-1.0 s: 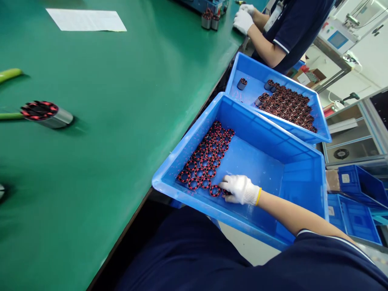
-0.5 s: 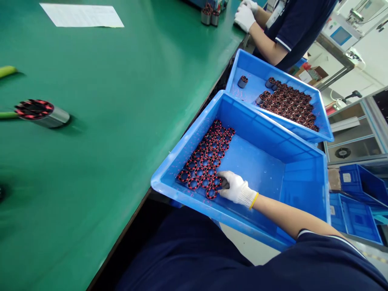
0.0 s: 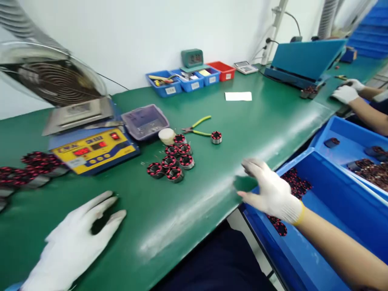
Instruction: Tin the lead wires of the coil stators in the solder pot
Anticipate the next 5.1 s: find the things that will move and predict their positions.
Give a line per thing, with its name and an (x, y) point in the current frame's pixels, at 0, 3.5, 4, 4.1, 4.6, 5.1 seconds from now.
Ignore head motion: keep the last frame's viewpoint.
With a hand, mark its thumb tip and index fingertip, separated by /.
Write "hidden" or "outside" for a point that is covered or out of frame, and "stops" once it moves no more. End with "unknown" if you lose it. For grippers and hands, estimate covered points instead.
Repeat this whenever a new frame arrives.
bunch of red and black coil stators: (165, 171) (311, 218) (317, 210) (313, 214) hidden hidden
right hand: (241, 191)/(242, 163) (305, 217)/(309, 209) (313, 206)/(317, 208) (316, 202)/(313, 206) (224, 196)/(226, 167) (142, 191)/(158, 158)

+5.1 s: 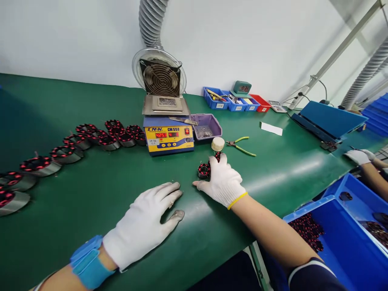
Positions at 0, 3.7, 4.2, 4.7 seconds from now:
bunch of red and black coil stators: (206, 170) (323, 268) hidden hidden
right hand: (194, 185)/(211, 161) (319, 265)/(327, 262) unknown

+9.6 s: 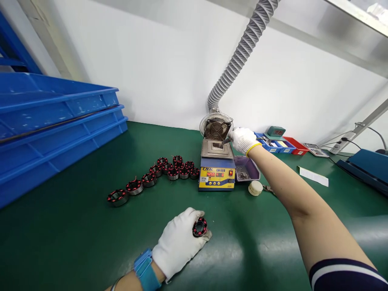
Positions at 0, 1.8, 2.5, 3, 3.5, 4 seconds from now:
flat metal solder scraper: (226, 141) (221, 144) (226, 150) (223, 152) (248, 159) (239, 161)
left hand: (205, 231)/(203, 217) (205, 230)/(203, 217) (205, 231)/(203, 217) (205, 230)/(203, 217) (208, 232)/(197, 212) (207, 228)/(198, 219)
right hand: (232, 140)/(231, 138) (221, 137)/(223, 135) (232, 148)/(230, 150) (228, 154)/(226, 153) (258, 164)/(254, 163) (248, 167)/(244, 161)

